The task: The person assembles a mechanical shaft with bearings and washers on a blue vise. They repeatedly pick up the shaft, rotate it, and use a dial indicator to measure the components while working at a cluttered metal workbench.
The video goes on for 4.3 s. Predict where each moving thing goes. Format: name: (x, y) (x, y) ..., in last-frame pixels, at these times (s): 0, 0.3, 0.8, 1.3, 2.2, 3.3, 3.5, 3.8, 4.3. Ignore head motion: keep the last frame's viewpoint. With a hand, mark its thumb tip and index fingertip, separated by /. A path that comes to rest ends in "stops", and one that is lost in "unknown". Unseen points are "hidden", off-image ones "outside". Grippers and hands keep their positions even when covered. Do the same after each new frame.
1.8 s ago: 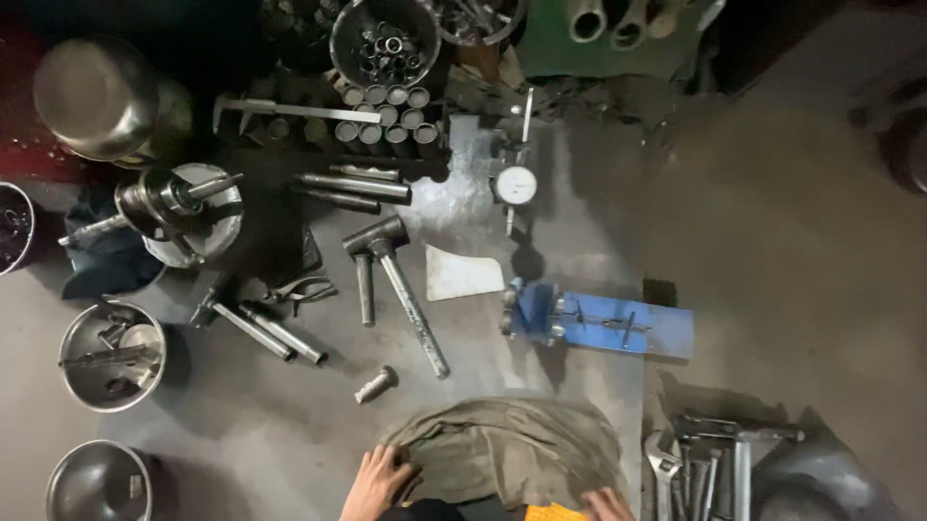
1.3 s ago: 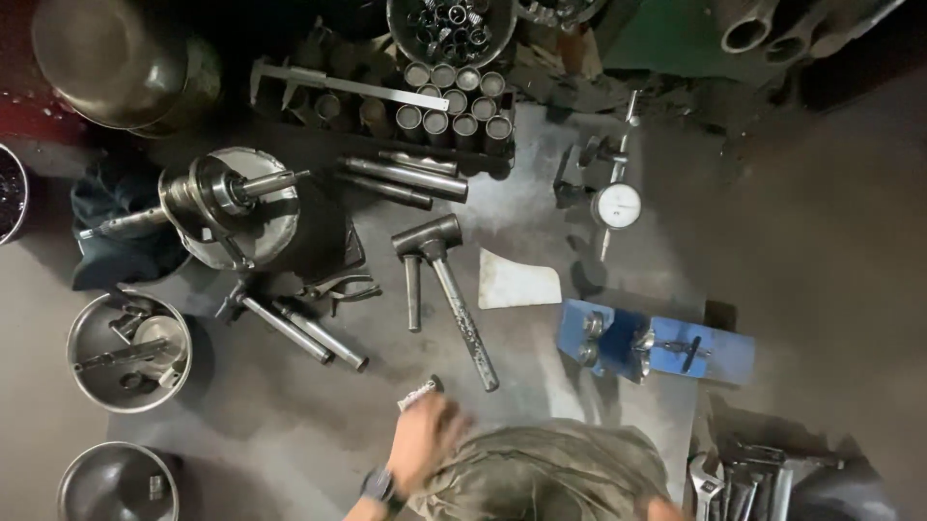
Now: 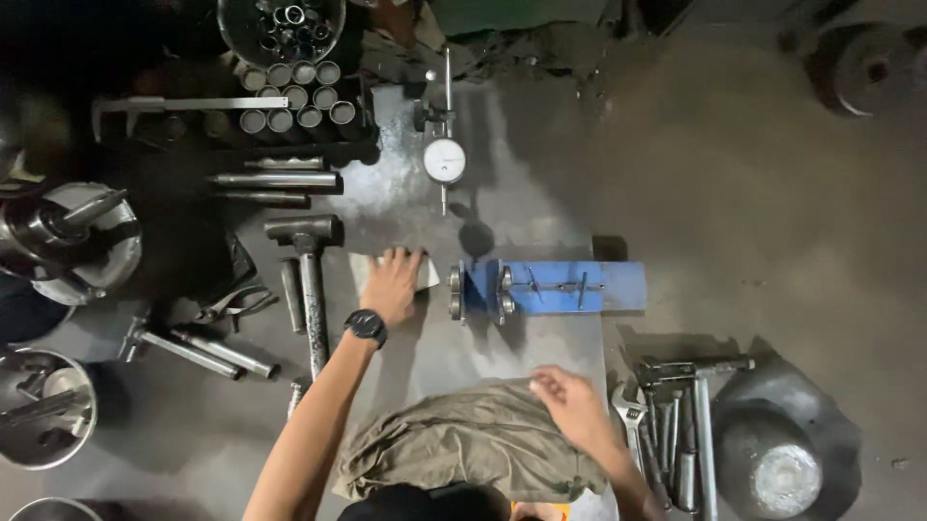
left hand: (409, 310)/(420, 252) (466, 340)/(447, 260) (486, 327)/(475, 262) (486, 323)/(476, 258) (484, 326)/(471, 260) (482, 327)/(471, 260) (481, 327)/(470, 260) (481, 324)/(471, 260) (459, 345)/(428, 265)
right hand: (534, 385)/(533, 372) (544, 302)/(554, 276) (544, 294)/(538, 279) (599, 299)/(596, 276) (512, 317)/(514, 272) (503, 321)/(512, 261) (506, 322)/(509, 273) (510, 320)/(511, 268) (501, 330)/(518, 269)

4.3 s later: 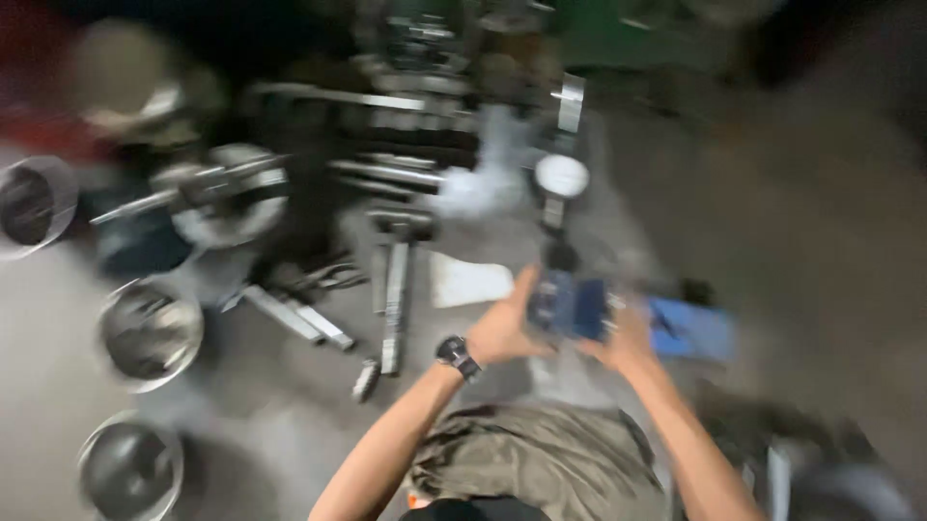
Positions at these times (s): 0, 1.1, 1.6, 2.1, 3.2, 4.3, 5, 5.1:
steel crankshaft with bearings: (196, 188) (214, 221) (571, 318) (602, 311) (589, 310) (582, 314) stops
blue roller vise: (626, 318) (623, 311) (623, 311) (623, 311) (646, 320) (638, 323) stops
left hand: (547, 347)/(533, 263) (196, 196)/(194, 187) (567, 313)/(573, 288) (626, 314)/(625, 295) (547, 357)/(554, 335) (538, 308)/(547, 289) stops
right hand: (578, 346)/(606, 290) (598, 330)/(588, 324) (670, 338)/(653, 307) (669, 321)/(665, 316) (606, 329)/(617, 290) (588, 332)/(597, 293) (587, 333)/(595, 295) (585, 333)/(594, 300)

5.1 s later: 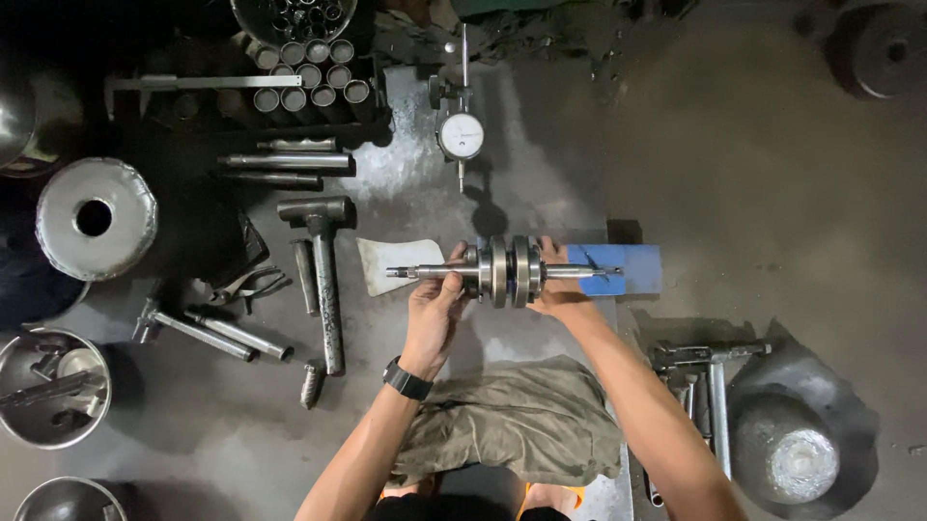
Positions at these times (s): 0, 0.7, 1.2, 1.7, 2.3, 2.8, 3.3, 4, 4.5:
left hand: (453, 276)/(462, 259) (459, 276)/(458, 247) (455, 276)/(463, 249) (465, 280)/(471, 261) (484, 287)/(466, 249) (483, 286)/(465, 250) (478, 286)/(461, 250) stops
right hand: (518, 290)/(521, 256) (522, 290)/(520, 252) (569, 265)/(570, 240) (590, 288)/(593, 279) (559, 282)/(560, 253) (572, 255)/(576, 265) (572, 254)/(573, 281) (579, 258)/(573, 276) (582, 254)/(572, 276)

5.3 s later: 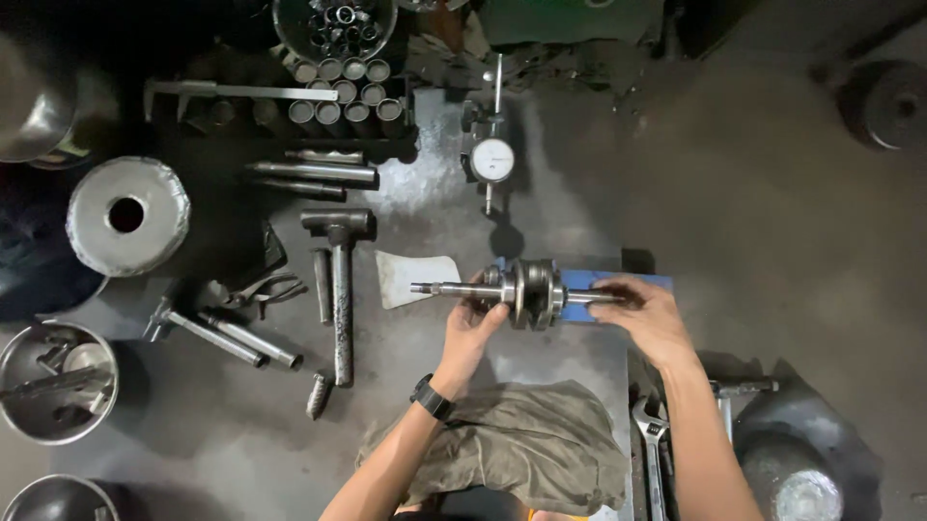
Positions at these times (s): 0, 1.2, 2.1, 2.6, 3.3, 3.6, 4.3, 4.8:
dial indicator on magnetic stand: (491, 159) (491, 159) (491, 159) (491, 159) (491, 159) (491, 159) (509, 204) (516, 198)
left hand: (503, 309)/(487, 275) (479, 298)/(487, 277) (441, 313)/(447, 293) (469, 198)/(462, 190) (344, 277)/(335, 235) (407, 227)/(397, 211) (483, 195)/(491, 194) (495, 201)/(494, 141)
right hand: (595, 307)/(595, 289) (610, 286)/(597, 301) (634, 329)/(631, 324) unknown

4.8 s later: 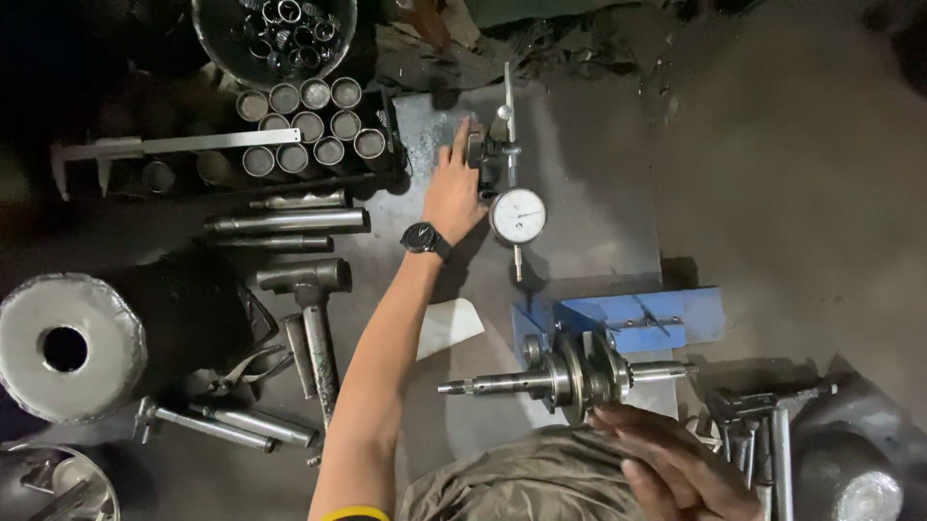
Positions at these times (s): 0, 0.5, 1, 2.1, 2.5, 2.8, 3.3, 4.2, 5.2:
dial indicator on magnetic stand: (517, 216) (485, 261) (448, 296) (445, 274) (444, 282) (445, 283) (445, 279) (443, 263) (414, 263)
white plastic sheet: (439, 329) (439, 329) (439, 329) (439, 329) (439, 329) (439, 329) (439, 329) (423, 313) (429, 316)
left hand: (489, 205)/(480, 135) (445, 229)/(447, 182) (421, 249)/(428, 192) (409, 240)/(408, 236) (449, 224)/(458, 239) (448, 225)/(454, 246) (447, 225)/(451, 250) (419, 349)/(396, 302) (410, 251)/(418, 253)
right hand: (629, 462)/(626, 433) (645, 457)/(633, 433) (637, 465)/(624, 442) (496, 456)/(484, 426) (499, 463)/(488, 441) (500, 463)/(491, 441) (508, 455)/(498, 437) (505, 474)/(493, 454) (720, 362)/(718, 348)

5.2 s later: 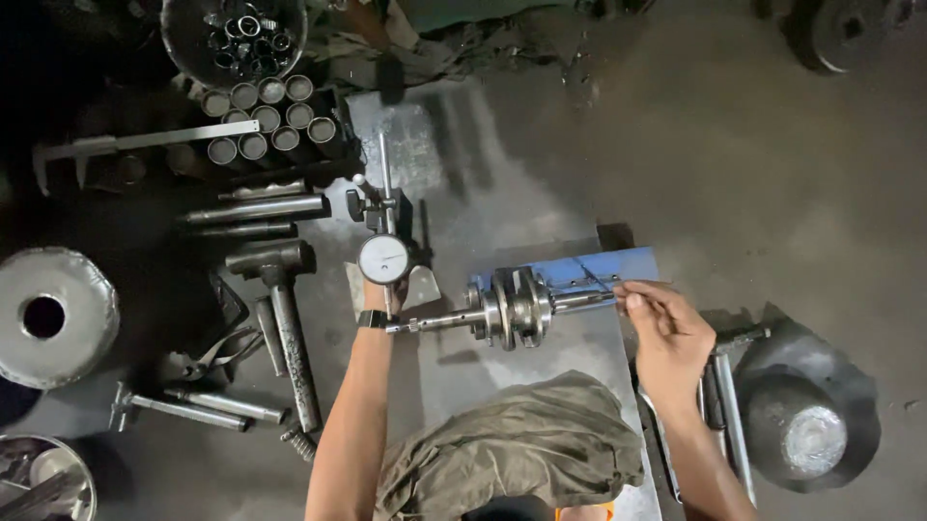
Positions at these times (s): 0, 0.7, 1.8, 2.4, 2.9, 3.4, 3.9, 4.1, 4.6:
steel crankshaft with bearings: (517, 307) (517, 307) (547, 320) (545, 317) (544, 318) (546, 318) (535, 317) (538, 318) (543, 318)
dial indicator on magnetic stand: (384, 259) (394, 265) (423, 272) stops
left hand: (380, 248)/(387, 250) (387, 232)/(369, 190) (398, 240)/(369, 191) stops
right hand: (635, 298)/(634, 287) (637, 300)/(637, 286) (634, 291)/(624, 314) (630, 289)/(622, 312) (627, 289)/(621, 310) (624, 300)/(620, 306) (611, 317)/(608, 285) (624, 289)/(611, 289) (622, 302)/(615, 306)

